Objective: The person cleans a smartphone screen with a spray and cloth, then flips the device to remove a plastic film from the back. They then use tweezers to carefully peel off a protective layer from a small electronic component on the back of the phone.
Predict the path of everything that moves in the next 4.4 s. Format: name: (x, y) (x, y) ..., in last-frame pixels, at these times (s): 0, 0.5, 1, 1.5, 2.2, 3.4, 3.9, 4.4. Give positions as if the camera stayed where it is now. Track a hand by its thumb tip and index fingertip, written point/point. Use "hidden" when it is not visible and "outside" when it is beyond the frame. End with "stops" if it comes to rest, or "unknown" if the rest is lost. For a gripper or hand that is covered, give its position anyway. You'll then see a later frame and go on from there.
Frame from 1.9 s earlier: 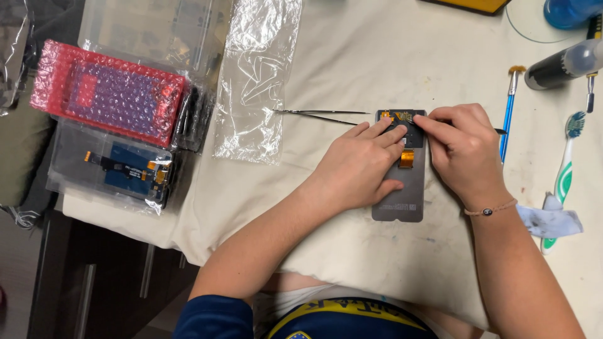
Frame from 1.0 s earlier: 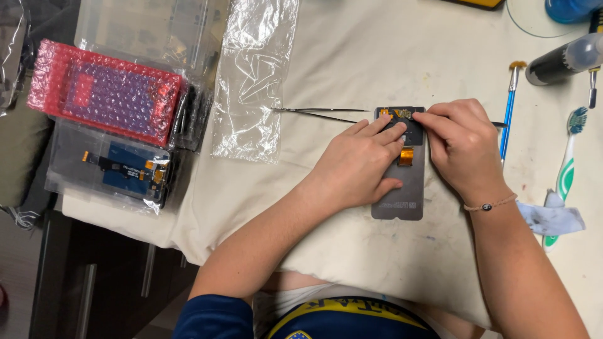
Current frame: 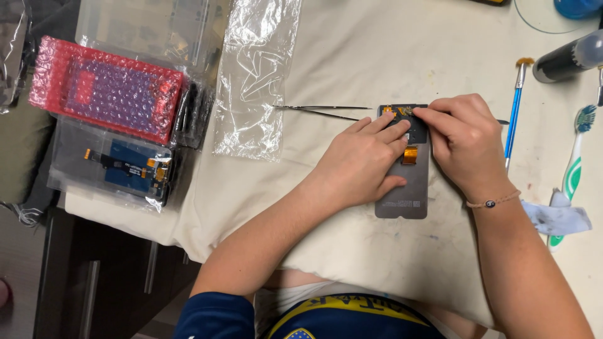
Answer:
smartphone screen panel: (403, 165) (399, 133) (371, 116) stops
curved black tweezers: (458, 117) (468, 118) (471, 127) (481, 126) (474, 137) (464, 145) (480, 125) (478, 139)
left hand: (403, 184)/(403, 142) (407, 171)/(413, 150) (378, 144)/(396, 147) (388, 151)/(414, 127) (386, 172)/(421, 130) (387, 176)/(417, 137) (389, 171)/(417, 135) (389, 160)/(416, 131)
right hand: (435, 111)/(417, 111) (457, 108)/(454, 91) (458, 117)/(455, 117) (463, 119)/(453, 102) (450, 127)/(440, 111) (443, 133)/(425, 135) (460, 115)/(443, 115) (525, 115)/(535, 111)

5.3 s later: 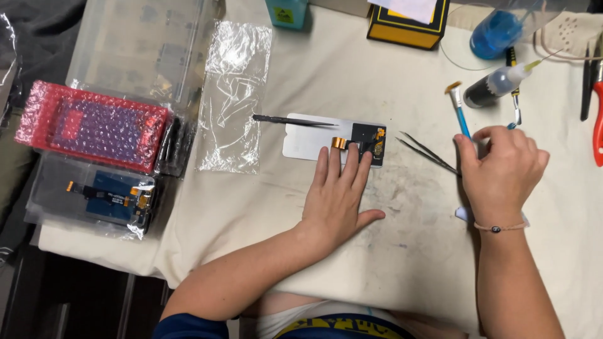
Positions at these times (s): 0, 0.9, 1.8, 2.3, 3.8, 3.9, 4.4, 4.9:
curved black tweezers: (432, 155) (421, 146) (422, 148) stops
left hand: (384, 215)/(368, 153) (385, 217)/(374, 151) (385, 215)/(380, 158) stops
right hand: (461, 139)/(478, 144) (399, 147)/(392, 137) (398, 144)/(389, 144) (398, 143)/(388, 143) (395, 147)/(386, 144) (395, 147)/(387, 149) (395, 148)/(390, 144) (395, 149)/(390, 143)

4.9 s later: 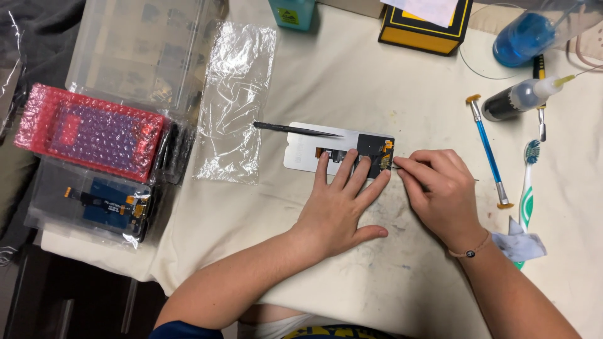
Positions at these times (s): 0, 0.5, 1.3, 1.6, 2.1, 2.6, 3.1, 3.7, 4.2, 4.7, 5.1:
right hand: (401, 165)/(396, 159) (401, 168)/(396, 163) (397, 169)/(393, 164) (396, 170)/(392, 164) (398, 167)/(392, 161) (401, 165)/(395, 163) (405, 154)/(400, 147) (405, 152)/(400, 145) (407, 149)/(402, 143) (404, 148)/(400, 139) (405, 150)/(400, 144)

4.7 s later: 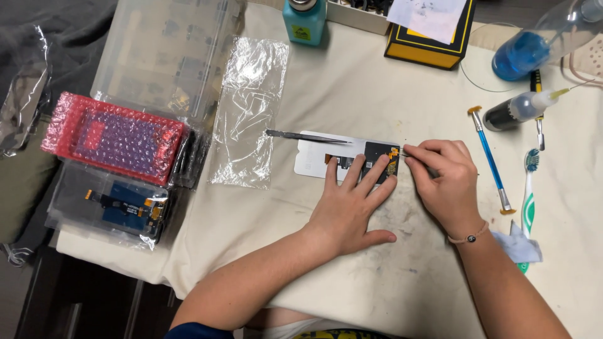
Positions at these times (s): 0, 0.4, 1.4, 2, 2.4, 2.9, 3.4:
curved black tweezers: (436, 167) (439, 166) (443, 165) (444, 166) (438, 166) (456, 165) (456, 165)
blue double-ended brush: (491, 161) (491, 161) (491, 161) (491, 161) (491, 161) (481, 132) (523, 181)
left hand: (398, 240)/(392, 182) (398, 240)/(393, 181) (399, 238)/(393, 180) (399, 238)/(393, 179) (396, 235)/(392, 176) (399, 226)/(390, 159) (396, 216)/(383, 157)
right hand: (410, 154)/(406, 145) (411, 155)/(406, 150) (409, 156)/(405, 147) (410, 156)/(404, 152) (408, 154)/(406, 148) (466, 144)/(472, 138) (499, 150)/(508, 163)

